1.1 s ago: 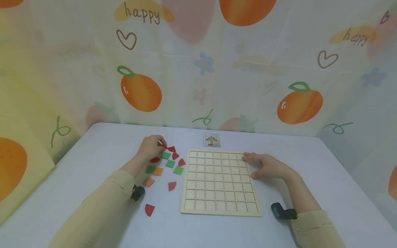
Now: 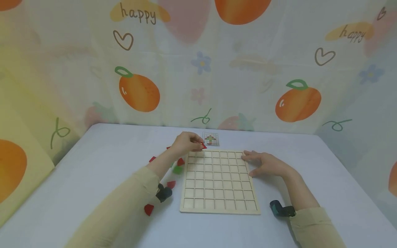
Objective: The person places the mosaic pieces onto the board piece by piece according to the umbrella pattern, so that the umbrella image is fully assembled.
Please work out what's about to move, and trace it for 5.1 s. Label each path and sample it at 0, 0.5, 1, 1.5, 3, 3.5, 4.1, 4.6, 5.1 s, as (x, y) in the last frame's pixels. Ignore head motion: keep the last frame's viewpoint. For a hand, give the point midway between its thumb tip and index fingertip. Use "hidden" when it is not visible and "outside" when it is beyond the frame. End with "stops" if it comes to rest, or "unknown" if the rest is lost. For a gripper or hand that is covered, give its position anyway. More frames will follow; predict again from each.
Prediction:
red triangle tile: (203, 147) (215, 155) (217, 160) (217, 162) hidden (216, 161) stops
left hand: (200, 145) (211, 153) (214, 158) (214, 158) (215, 161) (199, 144) (162, 137) (166, 144) (170, 148)

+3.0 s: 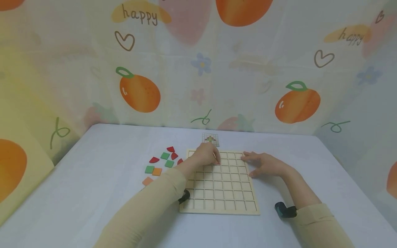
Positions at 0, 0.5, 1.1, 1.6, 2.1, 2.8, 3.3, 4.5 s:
red quarter-circle tile: (171, 149) (171, 149) (171, 149) (171, 149) (173, 149) (171, 148) (173, 148) (199, 152)
left hand: (215, 162) (199, 145) (162, 137) (166, 145) (170, 149) (169, 149) (171, 147) (198, 147)

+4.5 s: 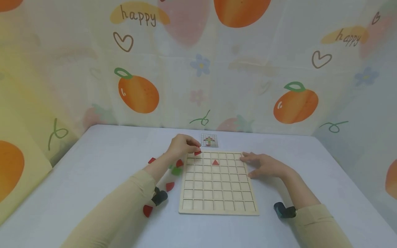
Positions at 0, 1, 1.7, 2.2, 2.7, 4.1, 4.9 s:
red quarter-circle tile: (198, 152) (208, 169) stops
left hand: (197, 148) (207, 164) (207, 165) (207, 165) (195, 151) (171, 155) (172, 156)

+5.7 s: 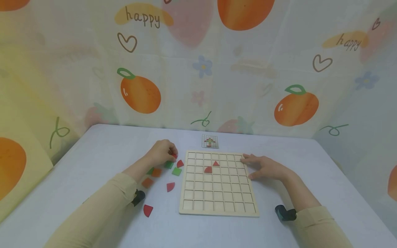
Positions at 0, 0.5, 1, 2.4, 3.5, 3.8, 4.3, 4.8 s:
red quarter-circle tile: (176, 156) (177, 154) (190, 158) (199, 177) stops
left hand: (174, 157) (176, 152) (188, 154) (200, 174) (179, 150) (165, 145) (163, 152) (163, 155)

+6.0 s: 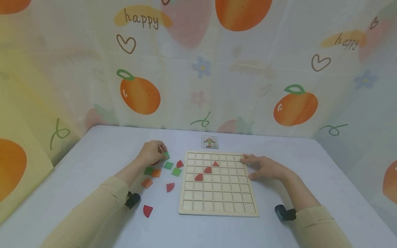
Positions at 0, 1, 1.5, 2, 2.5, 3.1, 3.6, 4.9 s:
green square tile: (166, 155) (197, 158) (215, 167) stops
left hand: (164, 154) (193, 156) (211, 163) (212, 165) (213, 167) (211, 164) (187, 152) (148, 170)

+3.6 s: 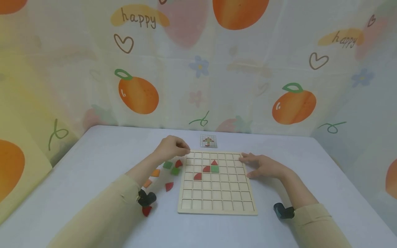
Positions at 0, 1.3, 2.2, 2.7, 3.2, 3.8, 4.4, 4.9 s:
green square tile: hidden (148, 170) (147, 169) (151, 164) (172, 162) (195, 164) (206, 174) (207, 175)
left hand: (186, 151) (147, 170) (146, 169) (148, 162) (169, 160) (191, 161) (203, 170) (204, 171)

